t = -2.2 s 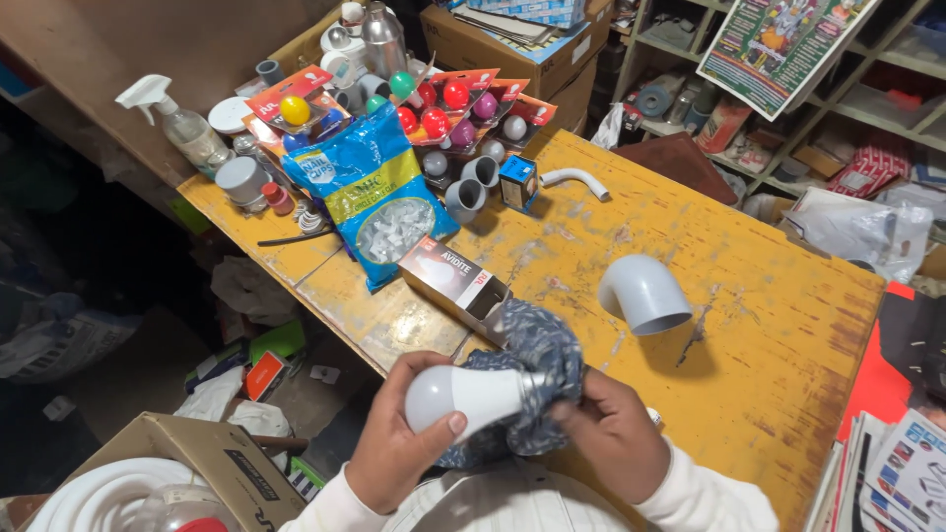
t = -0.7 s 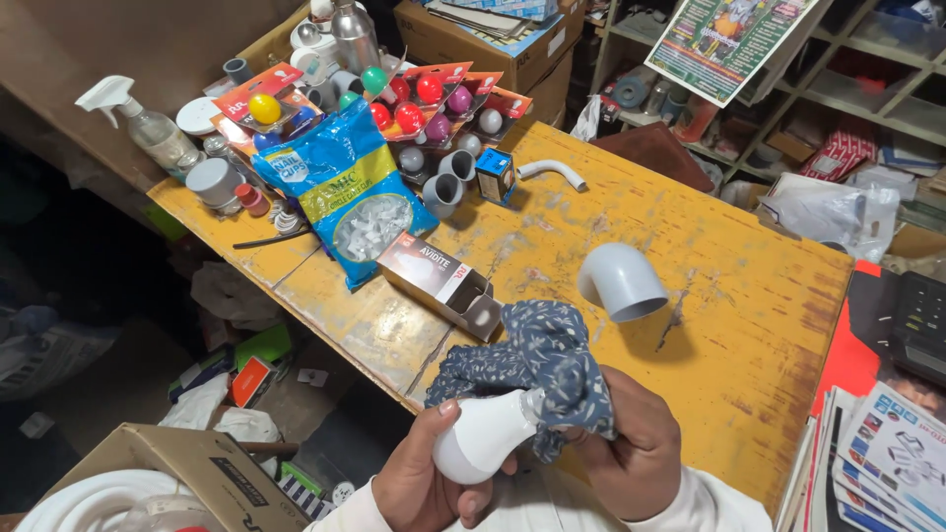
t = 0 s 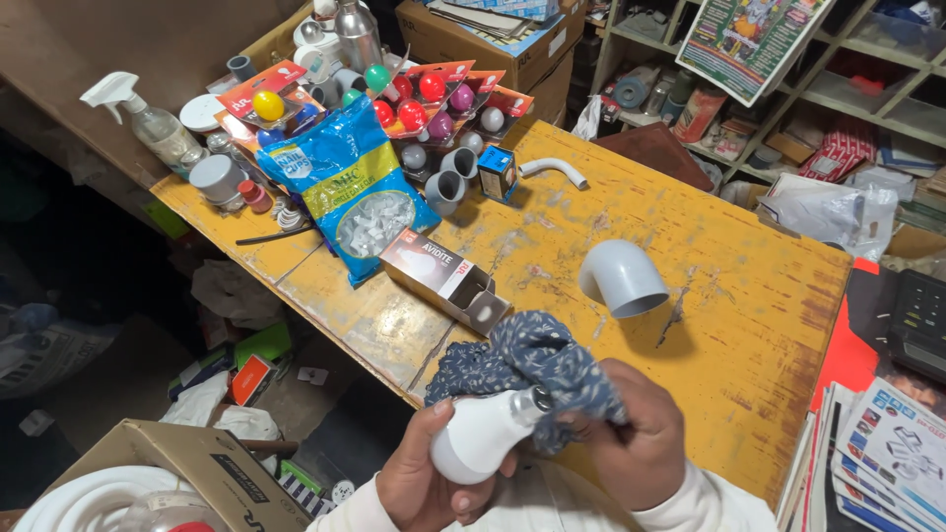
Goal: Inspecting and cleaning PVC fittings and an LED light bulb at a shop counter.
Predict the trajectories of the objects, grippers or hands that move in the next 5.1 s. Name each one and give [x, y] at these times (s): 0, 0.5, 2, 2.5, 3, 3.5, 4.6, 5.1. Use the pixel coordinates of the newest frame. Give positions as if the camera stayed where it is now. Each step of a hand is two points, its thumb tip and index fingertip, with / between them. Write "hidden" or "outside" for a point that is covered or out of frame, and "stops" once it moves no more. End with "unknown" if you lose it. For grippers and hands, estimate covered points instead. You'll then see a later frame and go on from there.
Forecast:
white LED light bulb: [485, 433] [480, 417] [488, 373] [463, 336] [497, 360] [508, 348] [486, 298] [501, 269]
blue floral cloth: [541, 369] [606, 408] [516, 326] [617, 291] [515, 305] [520, 282] [516, 248] [501, 310]
left hand: [444, 395]/[509, 417] [441, 388]/[503, 397] [499, 411]/[466, 331] [426, 349]/[446, 318] [474, 349]/[518, 341] [508, 347]/[497, 294] [481, 310]/[498, 272] [456, 255]/[465, 238]
right hand: [567, 407]/[570, 386] [687, 412]/[650, 389] [502, 457]/[504, 368] [636, 353]/[641, 300] [550, 330]/[536, 294] [577, 283]/[541, 265] [526, 268]/[543, 240] [538, 297]/[540, 276]

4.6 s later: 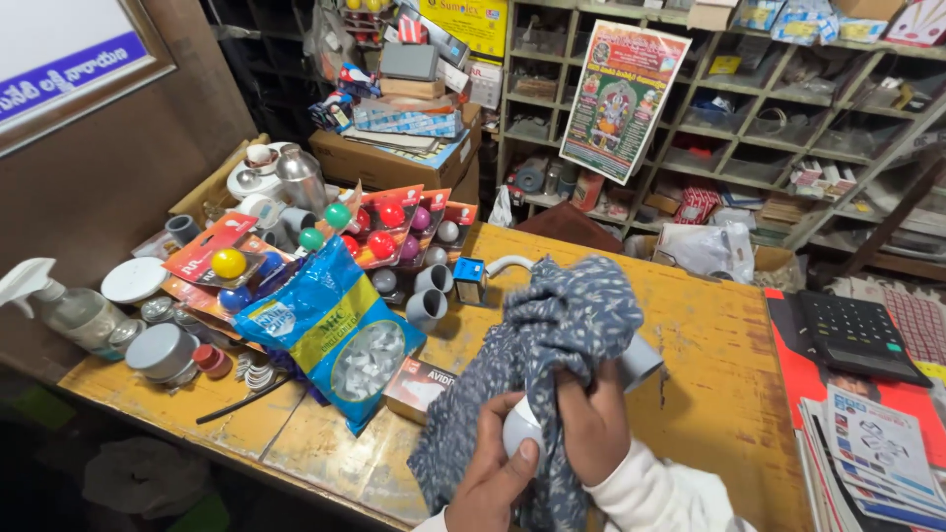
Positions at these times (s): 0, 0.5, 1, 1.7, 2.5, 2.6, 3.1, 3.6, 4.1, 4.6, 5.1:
white LED light bulb: [523, 429] [529, 395] [505, 446] [499, 467] [524, 413] [513, 414] [513, 406] [506, 408] [487, 418] [548, 472] [586, 433]
blue floral cloth: [535, 369] [541, 437] [545, 423] [525, 432] [535, 431] [520, 403] [539, 416] [534, 415] [560, 458] [538, 476] [538, 476]
Avidite light bulb box: [420, 389] [420, 389] [420, 389] [420, 389] [420, 389] [420, 389] [420, 389] [420, 389] [420, 389] [420, 389] [442, 413]
left hand: [527, 445]/[521, 397] [486, 395]/[484, 373] [499, 447]/[498, 445] [507, 503]/[516, 456] [545, 480]/[554, 455] [535, 466]/[548, 445] [537, 462]/[552, 435] [530, 476]/[539, 432] [490, 483]/[495, 451] [533, 508]/[506, 461] [455, 441]/[481, 396]
right hand: [553, 388]/[556, 356] [574, 413]/[563, 390] [554, 439]/[546, 406] [531, 432]/[519, 419] [518, 453]/[530, 413] [510, 447]/[520, 397] [523, 434]/[532, 379] [530, 410]/[525, 391] [581, 384]/[570, 369] [556, 484]/[548, 422] [603, 448]/[597, 404]

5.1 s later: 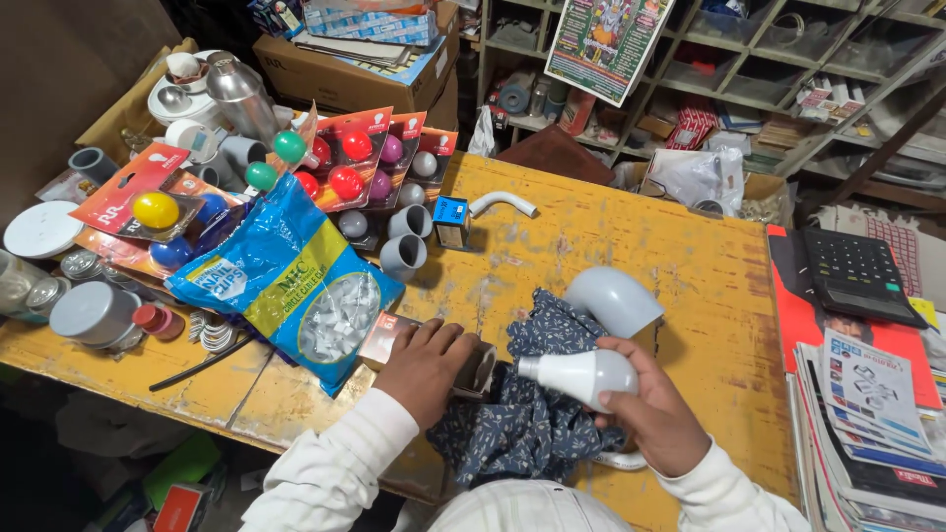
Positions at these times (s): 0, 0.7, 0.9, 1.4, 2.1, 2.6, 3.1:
white LED light bulb: [585, 377] [573, 377] [569, 369] [517, 379] [452, 379] hidden hidden
Avidite light bulb box: [429, 355] [475, 376] [491, 384] [452, 407] [422, 408] [422, 399] [399, 420]
left hand: [443, 383]/[471, 338] [477, 405]/[475, 340] [491, 414]/[475, 340] [478, 421]/[445, 357] [466, 411]/[409, 332] [455, 393]/[438, 364] [456, 416]/[415, 349]
right hand: [603, 394]/[598, 346] [580, 405]/[587, 337] [565, 404]/[583, 333] [512, 413]/[518, 334] [459, 418]/[466, 362] [529, 341]/[532, 326] [442, 425]/[440, 397]

